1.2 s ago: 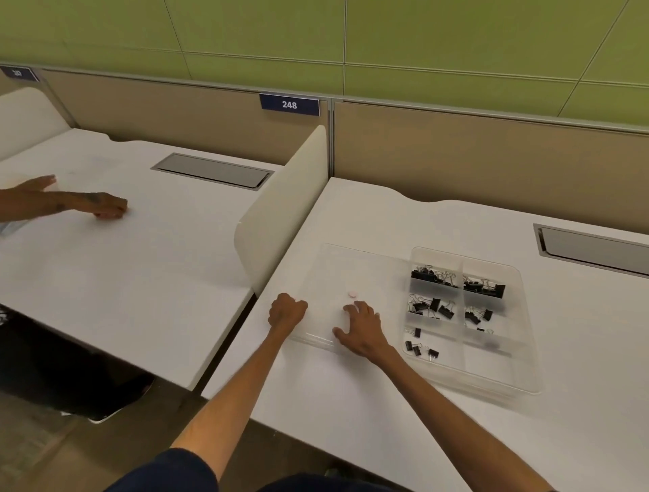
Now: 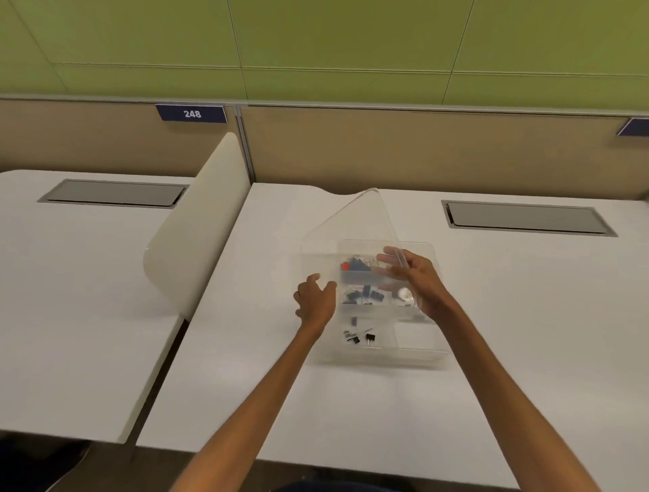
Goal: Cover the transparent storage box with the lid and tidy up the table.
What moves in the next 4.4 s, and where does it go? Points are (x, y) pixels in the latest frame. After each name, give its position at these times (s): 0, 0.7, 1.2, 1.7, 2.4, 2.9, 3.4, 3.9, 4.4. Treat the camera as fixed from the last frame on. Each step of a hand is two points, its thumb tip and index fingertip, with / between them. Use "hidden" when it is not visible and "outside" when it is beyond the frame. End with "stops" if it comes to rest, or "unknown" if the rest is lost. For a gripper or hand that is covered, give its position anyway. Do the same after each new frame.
clear plastic lid with orange dot: (347, 267) (396, 288) (397, 289) (395, 289) (389, 292) stops
left hand: (332, 284)/(322, 277) (354, 307)/(339, 302) (348, 305)/(342, 321) (345, 277)/(339, 290) (338, 261)/(337, 272) (340, 237)/(343, 251) (340, 238)/(342, 253) (346, 237)/(342, 250) (346, 237)/(344, 249)
right hand: (388, 270)/(384, 254) (448, 303)/(450, 292) (456, 301)/(449, 304) (459, 276)/(443, 297) (442, 271)/(440, 286) (431, 239)/(432, 259) stops

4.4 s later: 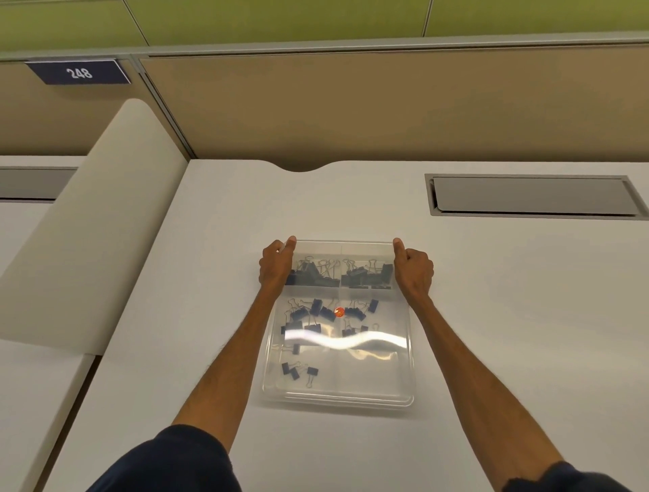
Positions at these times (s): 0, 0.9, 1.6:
left hand: (291, 238)/(289, 254) (277, 301)/(275, 311) (284, 291)/(265, 276)
right hand: (400, 241)/(401, 270) (409, 289)/(411, 301) (389, 283)/(407, 272)

